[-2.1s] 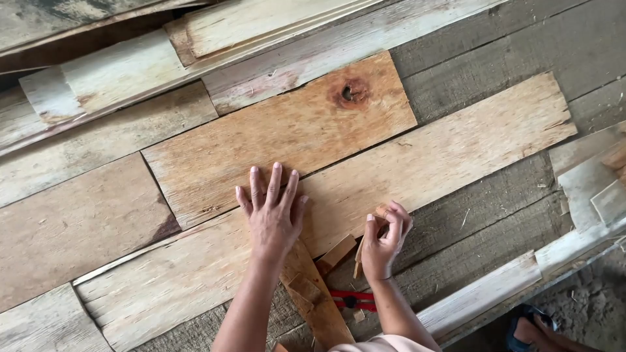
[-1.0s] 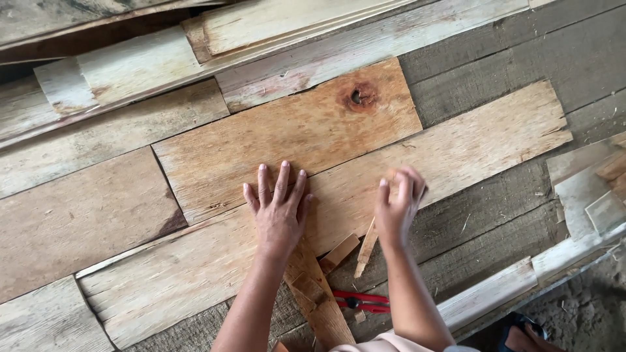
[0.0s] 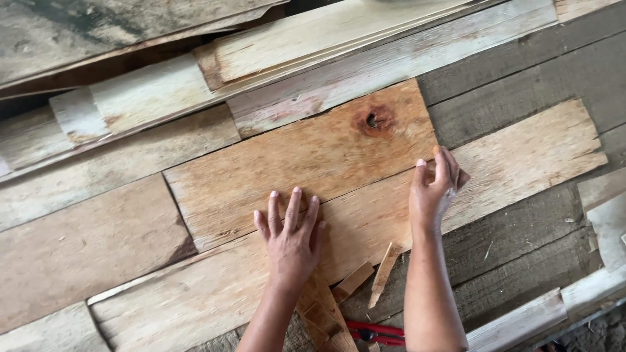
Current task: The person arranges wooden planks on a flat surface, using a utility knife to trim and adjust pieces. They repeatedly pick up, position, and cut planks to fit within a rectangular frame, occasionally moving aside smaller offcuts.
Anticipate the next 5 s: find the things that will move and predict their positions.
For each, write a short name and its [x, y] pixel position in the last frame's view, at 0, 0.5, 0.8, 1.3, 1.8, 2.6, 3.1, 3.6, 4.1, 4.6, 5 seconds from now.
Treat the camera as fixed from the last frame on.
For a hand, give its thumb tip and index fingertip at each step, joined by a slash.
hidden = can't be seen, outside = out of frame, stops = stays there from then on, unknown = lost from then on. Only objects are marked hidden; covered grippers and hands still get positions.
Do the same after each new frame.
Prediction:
short narrow wooden board: [325, 321] [325, 321] [325, 321] [325, 321] [325, 321] [325, 321] [325, 321] [325, 321] [325, 321] [325, 321] outside
thin wood offcut strips: [369, 279] [369, 279] [369, 279] [369, 279] [369, 279] [369, 279] [369, 279] [369, 279] [369, 279] [373, 263] [371, 261]
left hand: [323, 224]/[316, 199] [282, 222]/[262, 194] [279, 222]/[259, 196] [277, 222]/[259, 197] [272, 235]/[251, 209] [204, 253]/[154, 247] [190, 260]/[131, 270] [185, 264]/[137, 265] [205, 267]/[159, 264] [306, 313]/[293, 300] [331, 334]/[279, 306]
right hand: [421, 162]/[434, 149] [423, 164]/[431, 150] [424, 165]/[429, 149] [423, 165]/[430, 151] [365, 202]/[368, 197] [338, 217]/[342, 208] [339, 219]/[341, 209] [337, 219]/[337, 209] [322, 239]/[321, 223] [360, 283]/[365, 277] [350, 282]/[385, 265]

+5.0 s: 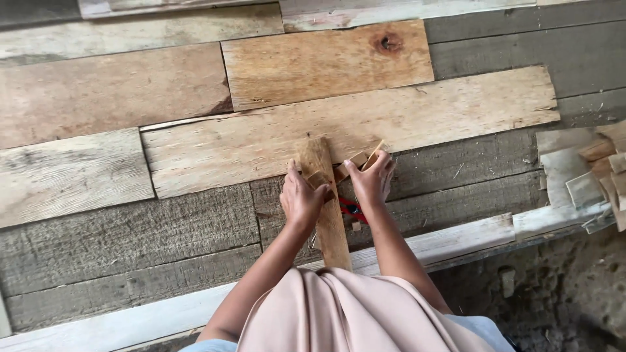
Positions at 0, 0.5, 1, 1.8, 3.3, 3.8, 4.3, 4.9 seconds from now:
short narrow wooden board: [327, 205] [300, 218] [284, 223] [278, 215] [406, 196] [419, 203] stops
thin wood offcut strips: [364, 160] [361, 167] [325, 212] [346, 220] [451, 169] [480, 159] [512, 197] [624, 131]
small rectangular wood offcut: [320, 184] [289, 206] [269, 216] [259, 213] [407, 187] [440, 184] [504, 185] [597, 115]
left hand: [327, 188]/[290, 159] [291, 202]/[278, 190] [268, 205]/[254, 196] [249, 206]/[240, 199] [396, 185]/[383, 176] [430, 186]/[421, 175] [506, 183]/[503, 165] [569, 186]/[563, 177]
right hand: [346, 165]/[376, 156] [354, 170]/[385, 152] [335, 234]/[330, 221] [352, 235]/[354, 228] [454, 187]/[460, 177] [474, 181]/[472, 166] [506, 190]/[500, 185] [625, 118]/[624, 123]

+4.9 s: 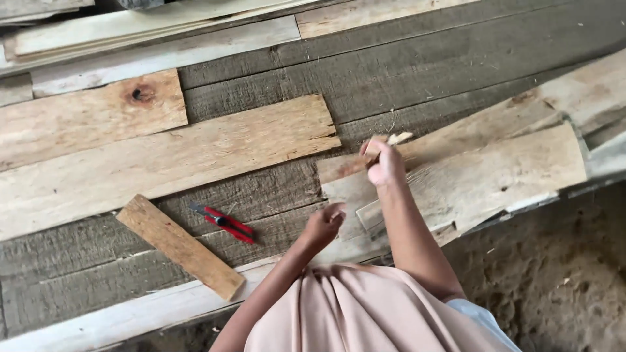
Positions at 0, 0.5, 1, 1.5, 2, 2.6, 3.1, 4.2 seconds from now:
thin wood offcut strips: [376, 154] [399, 104] [399, 104] hidden hidden hidden hidden hidden
small rectangular wood offcut: [315, 143] [396, 82] [396, 82] [396, 82] hidden hidden hidden hidden
long cracked pale plank: [533, 108] [533, 108] [533, 108] [548, 80] [534, 50] [534, 50] [524, 50] [363, 107]
stack of short veneer sheets: [484, 181] [484, 181] [492, 175] [472, 147] [464, 130] [466, 133] [460, 132] [460, 132]
left hand: [346, 215]/[348, 205] [391, 198]/[383, 188] [402, 182]/[383, 156] [394, 141]/[369, 120] [376, 126]/[356, 115] [377, 87]/[369, 84] [390, 59]/[371, 64] [257, 154]/[266, 152]
right hand: [371, 141]/[369, 146] [368, 182]/[365, 170] [388, 176]/[385, 170] [399, 176]/[409, 159] [417, 159]/[419, 151] [407, 118]/[412, 107] [406, 92]/[413, 95] [382, 123]/[376, 123]

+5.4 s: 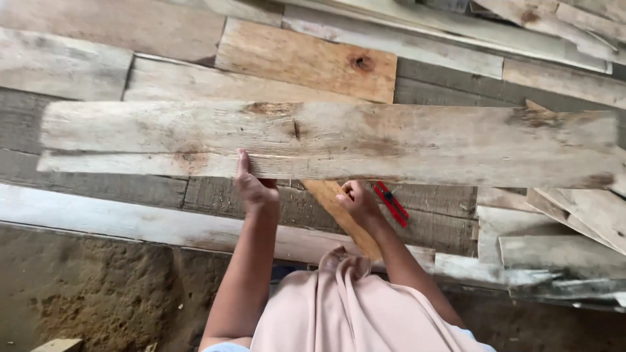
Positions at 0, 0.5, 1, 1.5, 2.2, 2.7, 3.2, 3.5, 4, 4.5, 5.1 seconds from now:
short narrow wooden board: [339, 213] [330, 110] stops
red utility knife: [390, 203] [403, 224] [340, 188] [345, 172] [296, 181] [221, 166] [222, 146] [215, 136] [163, 119] [73, 106] hidden
long cracked pale plank: [328, 142] [314, 157] [281, 180] [278, 184] [278, 185] [272, 181] [271, 177] [270, 177] [237, 163] [215, 164] [200, 152]
left hand: [240, 148]/[247, 146] [232, 164]/[238, 165] [213, 181]/[222, 191] [216, 191]/[211, 196] [228, 168]/[214, 152] [166, 147]/[136, 134] [166, 148]/[138, 136] [162, 148]/[135, 136] [103, 134]/[83, 120] [88, 131]/[64, 114] [46, 117]/[27, 103]
right hand: [335, 198]/[343, 190] [369, 205]/[372, 208] [339, 193]/[336, 182] [338, 183]/[338, 162] [300, 196]/[301, 175] [237, 177]/[238, 160] [233, 167]/[240, 148] [228, 156]/[235, 148] [185, 135]/[191, 134] [107, 122]/[118, 117] [65, 129]/[86, 135]

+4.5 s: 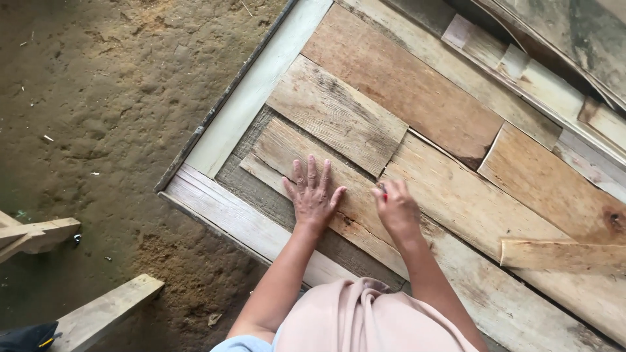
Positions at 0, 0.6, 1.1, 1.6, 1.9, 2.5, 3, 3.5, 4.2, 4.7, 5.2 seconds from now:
long cracked pale plank: [430, 259] [424, 242] [421, 237] [424, 234] [425, 236] stops
left hand: [345, 190]/[329, 162] [313, 160]/[300, 139] [307, 152]/[290, 132] [307, 151]/[290, 130] [306, 149]/[289, 128] [302, 144]/[284, 125] [302, 145]/[283, 124] [315, 149]/[281, 122] [318, 146]/[301, 123] stops
right hand: [373, 195]/[378, 189] [339, 190]/[347, 196] [336, 187]/[344, 193] [355, 195]/[362, 202] [354, 194]/[361, 201] [354, 194]/[359, 202] [353, 193]/[360, 199] [353, 194]/[359, 199] [374, 203]/[393, 186] [373, 205]/[392, 186] [373, 205]/[388, 190]

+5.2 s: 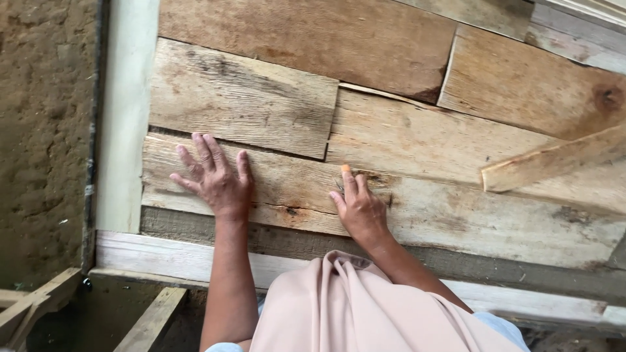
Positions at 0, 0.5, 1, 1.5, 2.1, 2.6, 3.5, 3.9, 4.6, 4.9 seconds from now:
red utility knife: [341, 190] [350, 184] [345, 190] [326, 184] [325, 186] [324, 187] [364, 205] [418, 229] [531, 214] [536, 211]
long cracked pale plank: [401, 208] [394, 215] [391, 224] [382, 222] [390, 217] [389, 212] [403, 215] [395, 212] [429, 215] [439, 219]
left hand: [244, 151]/[208, 134] [246, 154]/[208, 138] [233, 156]/[186, 147] [250, 156]/[189, 144] [251, 155]/[205, 142] [306, 177]/[269, 151] [327, 189]/[304, 162] [403, 225]/[398, 192] [442, 194]/[426, 171] [443, 195]/[432, 173]
right hand: [332, 193]/[344, 169] [334, 198]/[347, 170] [330, 197]/[338, 169] [319, 195]/[325, 165] [321, 196]/[318, 169] [320, 195]/[318, 169] [362, 211]/[362, 200] [414, 233]/[419, 224] [523, 222]/[532, 211] [522, 222]/[536, 206]

